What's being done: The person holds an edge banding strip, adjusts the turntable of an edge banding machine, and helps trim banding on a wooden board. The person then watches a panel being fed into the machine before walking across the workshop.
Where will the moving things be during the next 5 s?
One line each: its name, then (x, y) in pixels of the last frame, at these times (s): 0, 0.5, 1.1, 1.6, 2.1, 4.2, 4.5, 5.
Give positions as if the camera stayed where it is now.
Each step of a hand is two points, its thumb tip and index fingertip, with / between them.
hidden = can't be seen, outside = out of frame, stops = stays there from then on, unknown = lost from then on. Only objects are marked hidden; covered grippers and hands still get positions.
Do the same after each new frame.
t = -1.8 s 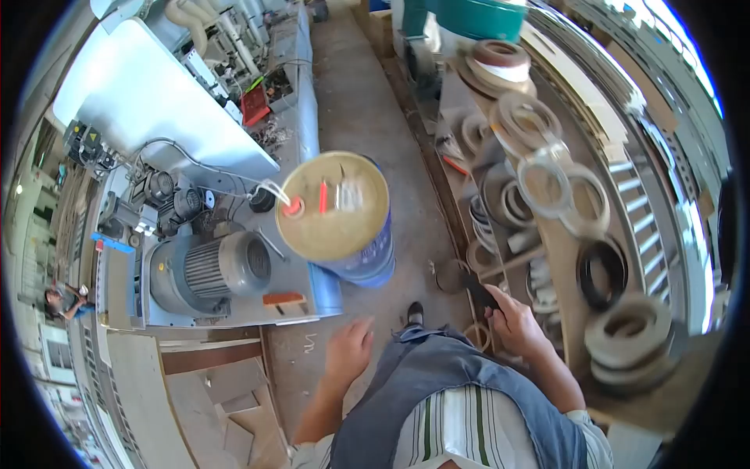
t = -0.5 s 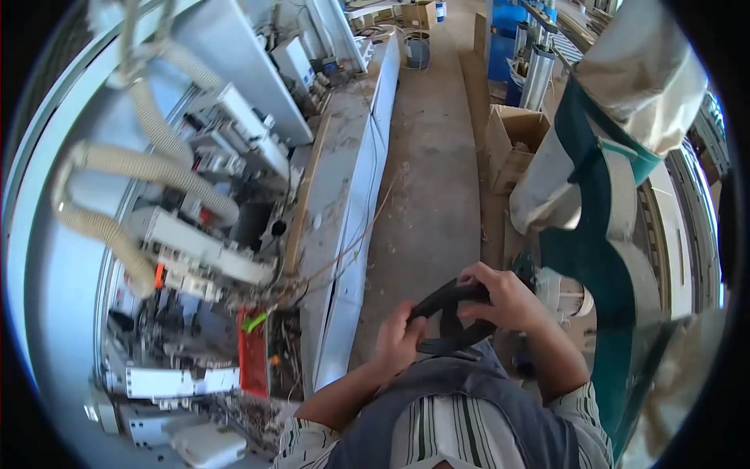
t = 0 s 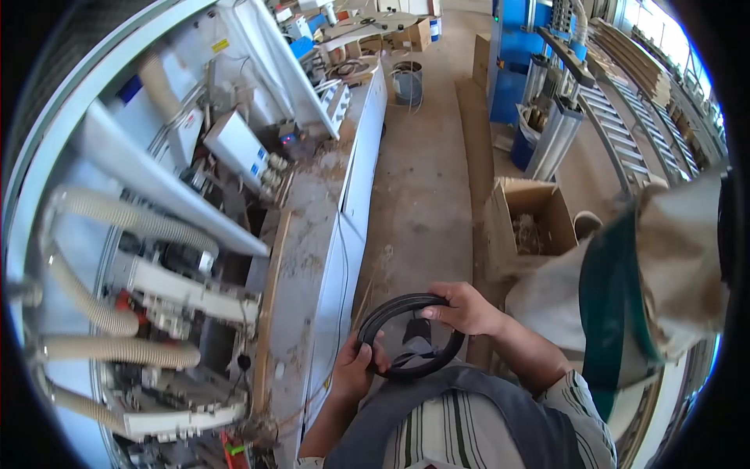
large black edge banding coil: (410, 337) (455, 83) (426, 26) (395, 16) (370, 21) hidden (365, 26) (367, 26)
left hand: (371, 342)/(379, 339) (431, 84)/(436, 85) (414, 30)/(416, 30) (389, 17)/(390, 18) (368, 19)/(369, 18) unknown
right hand: (426, 315)/(433, 314) (471, 86)/(471, 88) (433, 22)/(434, 24) (409, 11)/(408, 13) (374, 23)/(372, 22) unknown

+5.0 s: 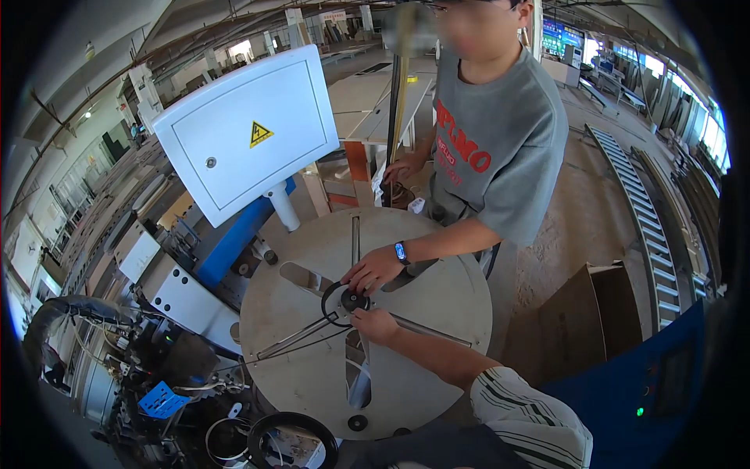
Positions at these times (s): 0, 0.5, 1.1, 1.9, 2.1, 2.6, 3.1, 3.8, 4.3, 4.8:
large black edge banding coil: (293, 443) (292, 452) (287, 460) (295, 451) (297, 450) (314, 444) (333, 444) (306, 445) (299, 460) (292, 459)
left hand: (270, 448)/(278, 452) (274, 455)/(280, 458) outside outside outside (297, 467)/outside outside (285, 468)/outside outside outside
right hand: (359, 325)/(356, 321) (361, 331)/(357, 324) (354, 355)/(348, 346) (462, 462)/outside (470, 461)/outside (565, 408)/(546, 431) (629, 385)/(624, 412) (396, 366)/(381, 348) (362, 335)/(352, 323) (355, 322)/(354, 318)

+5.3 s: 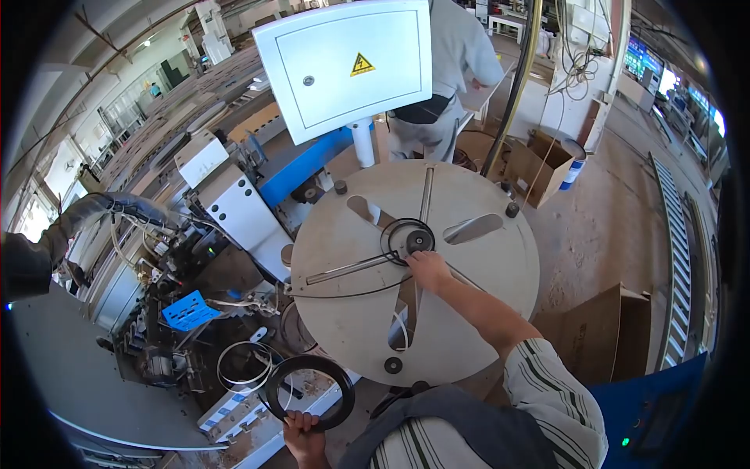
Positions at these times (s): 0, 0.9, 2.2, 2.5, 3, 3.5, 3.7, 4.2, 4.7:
large black edge banding coil: (309, 393) (522, 299) (539, 153) (533, 141) stops
left hand: (274, 419)/(279, 425) (500, 314)/(502, 319) (534, 158)/(538, 159) (533, 146)/(537, 148) (531, 147)/(536, 151) (532, 152)/(537, 155) unknown
right hand: (413, 269)/(411, 262) (567, 298)/(566, 297) (559, 164)/(557, 166) (542, 148)/(540, 151) (537, 157)/(536, 161) (541, 158)/(540, 162) (542, 160)/(541, 166) stops

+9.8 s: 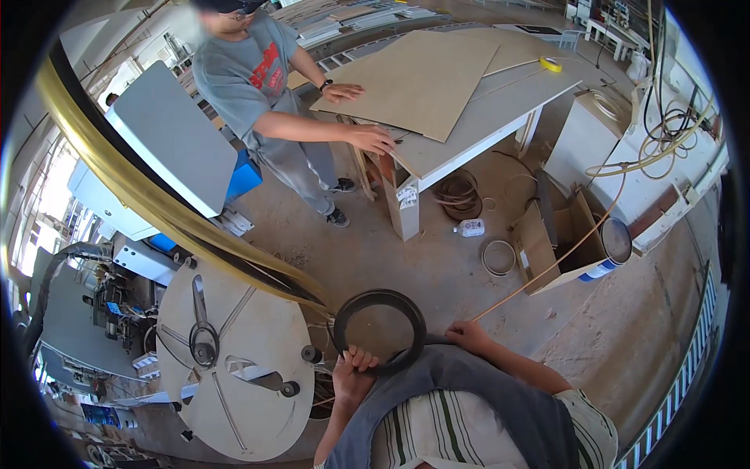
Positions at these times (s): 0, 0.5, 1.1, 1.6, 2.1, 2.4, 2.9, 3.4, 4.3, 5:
large black edge banding coil: (380, 332) (379, 332) (375, 335) (376, 334) (376, 333) (376, 333) (395, 316) (432, 249) (422, 134) (507, 111)
right hand: (449, 336)/(451, 337) (449, 337)/(452, 338) (449, 338)/(450, 338) (450, 337)/(452, 338) (448, 337)/(450, 337) (449, 337)/(449, 337) (461, 330)/(463, 333) (486, 286)/(484, 293) (452, 140)/(449, 142) (521, 115)/(520, 121)

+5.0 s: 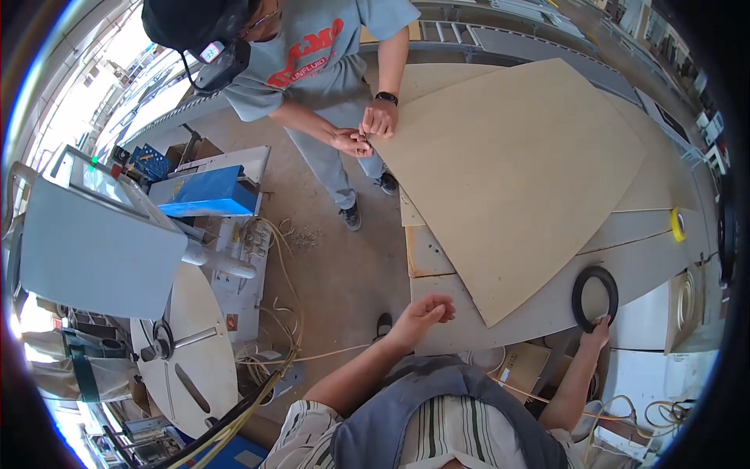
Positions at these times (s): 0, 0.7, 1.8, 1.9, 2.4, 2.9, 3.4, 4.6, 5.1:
large black edge banding coil: (595, 299) (584, 274) stops
left hand: (441, 309)/(450, 302) (362, 261)/(369, 258) (378, 257)/(384, 257) (377, 257)/(383, 257) (374, 246)/(379, 247) (390, 177)/(388, 179) (362, 253)/(362, 248) (358, 178)/(352, 180) (329, 244)/(323, 242)
right hand: (604, 314)/(597, 317) (578, 265)/(595, 257) (458, 203)/(463, 181) unknown

